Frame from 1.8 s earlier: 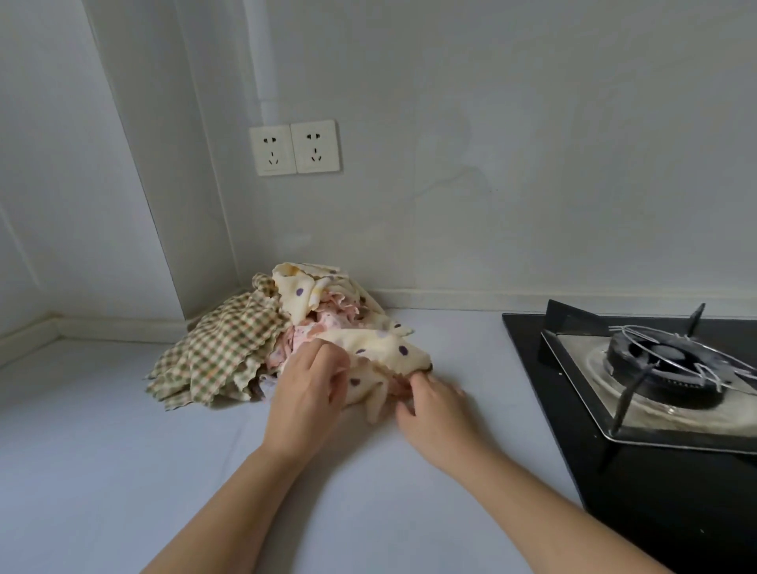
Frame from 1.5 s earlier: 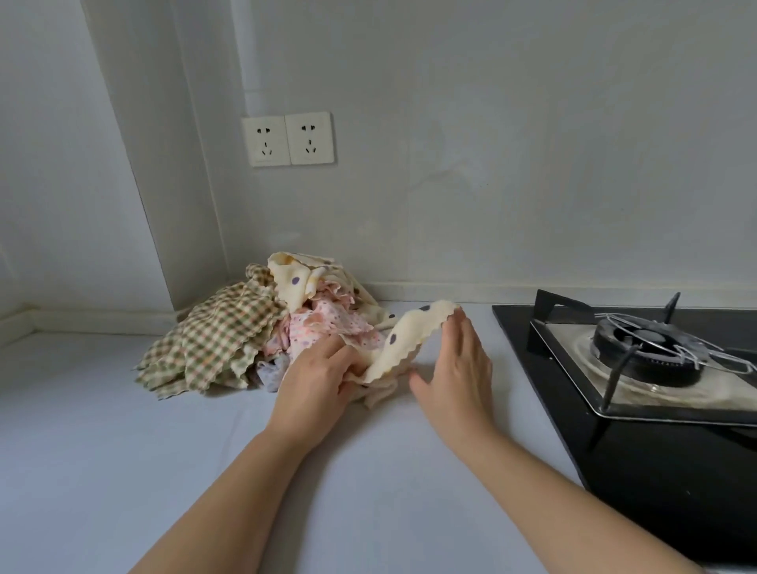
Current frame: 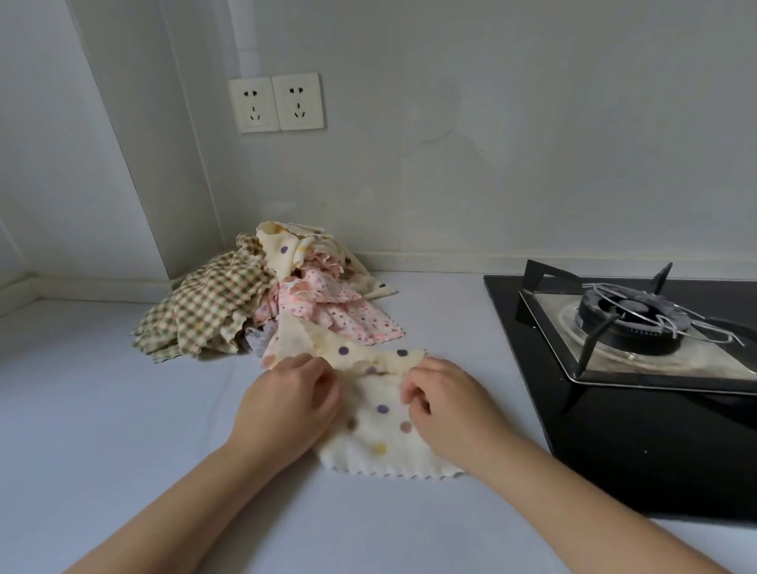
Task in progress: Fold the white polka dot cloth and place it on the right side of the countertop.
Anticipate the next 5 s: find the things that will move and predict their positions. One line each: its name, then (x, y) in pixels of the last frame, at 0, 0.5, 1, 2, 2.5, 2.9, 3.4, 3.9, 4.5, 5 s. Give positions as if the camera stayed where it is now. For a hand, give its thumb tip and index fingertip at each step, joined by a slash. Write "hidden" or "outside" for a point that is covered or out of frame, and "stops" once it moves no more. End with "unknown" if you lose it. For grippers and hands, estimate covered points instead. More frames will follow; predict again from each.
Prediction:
white polka dot cloth: (373, 408) (397, 400) (384, 406) (385, 411) (399, 406) (410, 409) (395, 406) (392, 448) (395, 451) (395, 435)
left hand: (343, 382)/(335, 386) (373, 441)/(369, 425) (348, 441)/(356, 402) (309, 394)/(325, 370) (307, 383)/(316, 354) (341, 434)/(362, 397) (299, 364)/(294, 373) (284, 395)/(290, 416) (290, 374)/(280, 402) (290, 371)/(283, 380)
right hand: (418, 390)/(401, 391) (424, 381)/(422, 353) (366, 455)/(367, 383) (431, 394)/(417, 385) (477, 355)/(464, 337) (470, 363)/(458, 365) (460, 350)/(454, 356) (463, 424)/(459, 422) (462, 408)/(473, 426) (471, 386)/(469, 389)

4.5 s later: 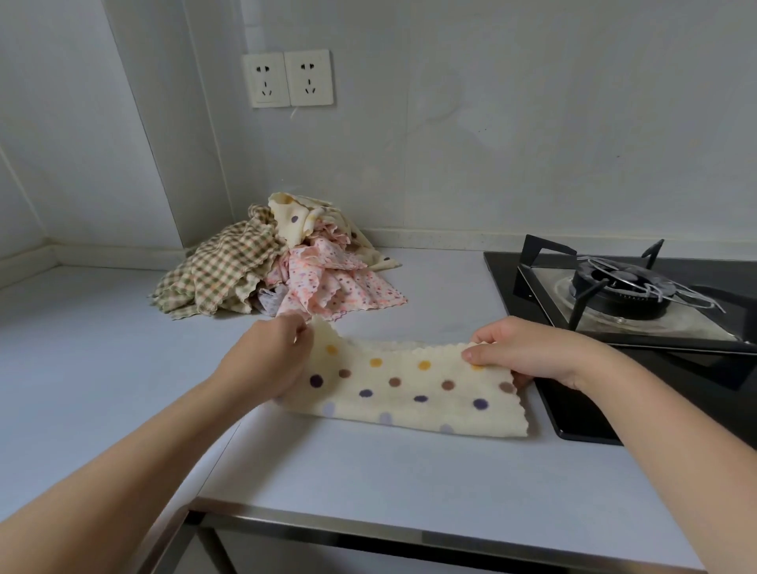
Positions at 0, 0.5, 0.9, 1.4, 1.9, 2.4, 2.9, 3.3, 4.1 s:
white polka dot cloth: (400, 386) (399, 375) (400, 374) (408, 364) (413, 352) (400, 350) (392, 339) (396, 360) (385, 337)
left hand: (303, 324)/(293, 349) (303, 322)/(296, 330) (306, 321)/(297, 316) (381, 359)/(376, 336) (394, 381)/(411, 356) (320, 351)/(341, 317) (352, 311)/(328, 354) (359, 334)/(349, 331) (396, 385)/(382, 356)
right hand: (461, 357)/(470, 373) (470, 340)/(468, 344) (480, 333)/(477, 324) (444, 343)/(436, 321) (448, 368)/(404, 323) (422, 366)/(386, 355) (428, 317)/(427, 346) (427, 348)/(438, 324) (431, 363)/(403, 331)

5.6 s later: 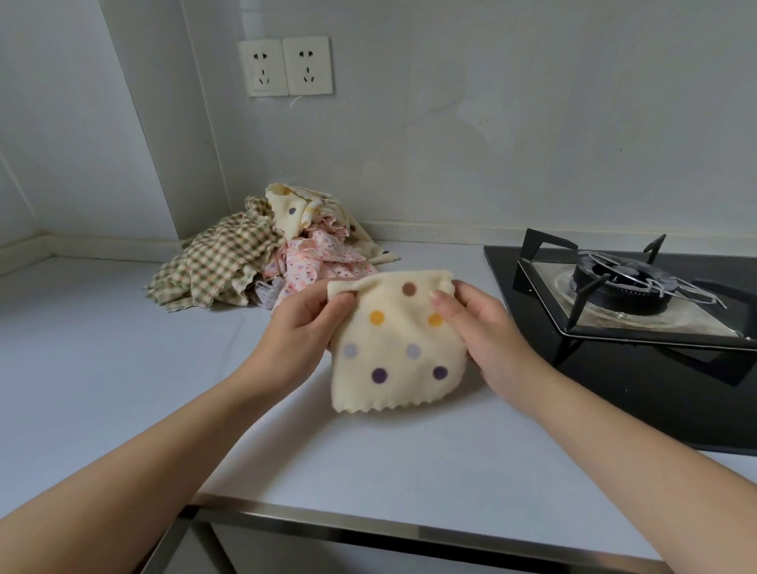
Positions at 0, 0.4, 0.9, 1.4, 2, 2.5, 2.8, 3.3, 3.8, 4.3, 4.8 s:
white polka dot cloth: (396, 343) (421, 363) (435, 369) (599, 318) outside hidden hidden outside outside outside outside
left hand: (353, 293)/(365, 299) (367, 344)/(359, 333) (375, 422)/(362, 439) (540, 333)/(590, 329) unknown
right hand: (426, 293)/(416, 300) (431, 288)/(431, 305) (416, 286)/(422, 310) (534, 260)/(548, 276) outside unknown

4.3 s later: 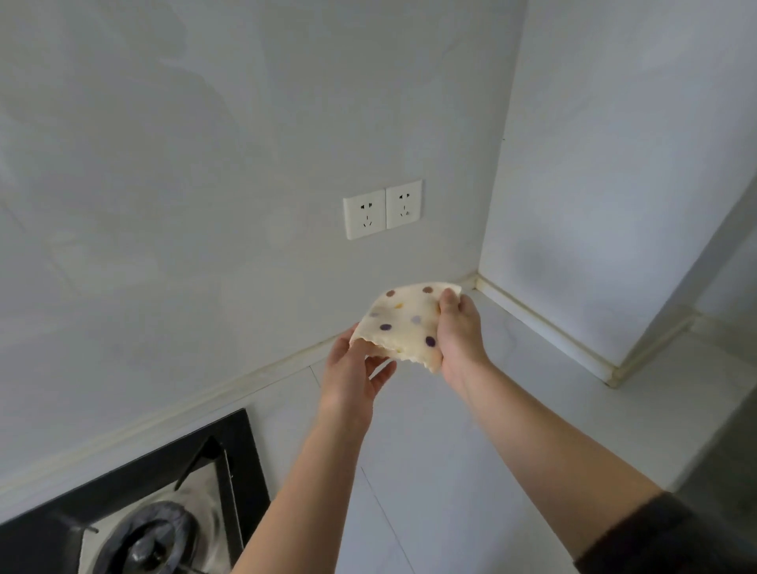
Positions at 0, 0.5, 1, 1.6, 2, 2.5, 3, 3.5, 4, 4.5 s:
white polka dot cloth: (406, 322) (433, 306) (447, 351) (445, 365) (454, 355) (461, 313) (456, 315) (456, 315) (456, 315) hidden
left hand: (376, 341)/(376, 326) (408, 329)/(411, 316) (430, 378)/(435, 348) (449, 365)/(425, 361) (420, 374)/(397, 364) (419, 376)/(397, 362) (410, 370)/(392, 347) outside outside outside
right hand: (452, 288)/(436, 297) (474, 275)/(469, 286) (461, 320)/(460, 328) (450, 344)/(448, 336) (438, 364)/(436, 354) (450, 322)/(440, 306) (440, 348)/(437, 324) outside/(313, 513) outside outside

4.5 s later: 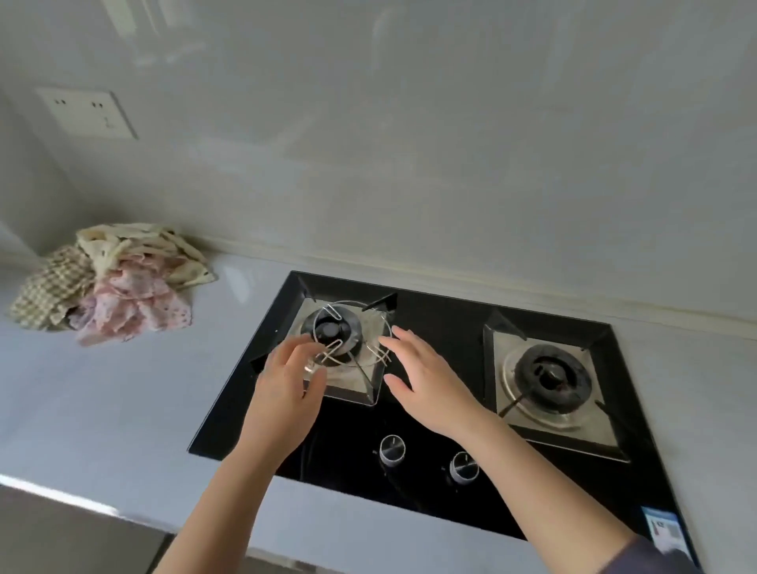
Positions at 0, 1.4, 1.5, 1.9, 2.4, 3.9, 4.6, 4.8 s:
white polka dot cloth: (128, 243) (97, 224) (96, 238) (59, 383) (61, 406) (52, 412) (52, 425) (40, 413)
left hand: (322, 365)/(327, 345) (106, 221)/(109, 218) (99, 225)/(104, 226) (107, 370)/(116, 369) (108, 393)/(113, 395) (79, 396)/(119, 362) (84, 404)/(84, 392) (84, 424)/(111, 386)
right hand: (386, 371)/(379, 331) (141, 217)/(138, 214) (138, 226)/(136, 223) (142, 364)/(142, 364) (143, 381)/(140, 374) (147, 383)/(143, 377) (144, 374)/(153, 360) (114, 396)/(135, 371)

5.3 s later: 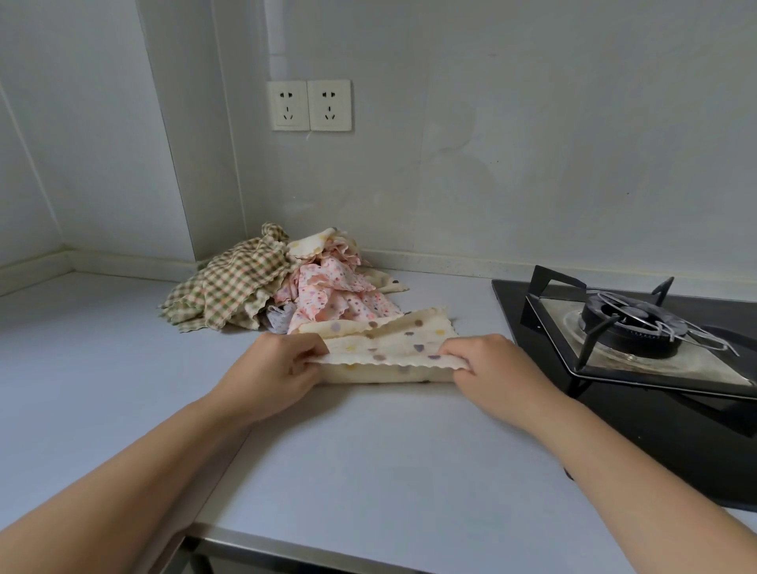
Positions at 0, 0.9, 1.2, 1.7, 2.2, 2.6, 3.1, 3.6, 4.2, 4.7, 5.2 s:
white polka dot cloth: (381, 352) (388, 387) (380, 385) (379, 390) (375, 387) (374, 385) (399, 371) (398, 388) (392, 367) (392, 381) (386, 368)
left hand: (317, 364)/(324, 362) (305, 350)/(289, 357) (288, 343)/(281, 360) (288, 353)/(290, 355) (357, 376)/(351, 360) (366, 394)/(351, 350) (361, 401)/(362, 391) (316, 355)/(343, 348) (350, 334)/(323, 375) (344, 357)/(335, 347) (380, 416)/(390, 383)
right hand: (461, 366)/(434, 365) (467, 360)/(477, 374) (464, 351)/(482, 364) (458, 347)/(460, 345) (391, 384)/(387, 359) (409, 367)/(396, 373) (426, 389)/(397, 341) (421, 396)/(382, 371) (424, 338)/(420, 363) (430, 338)/(434, 330) (444, 381)/(409, 366)

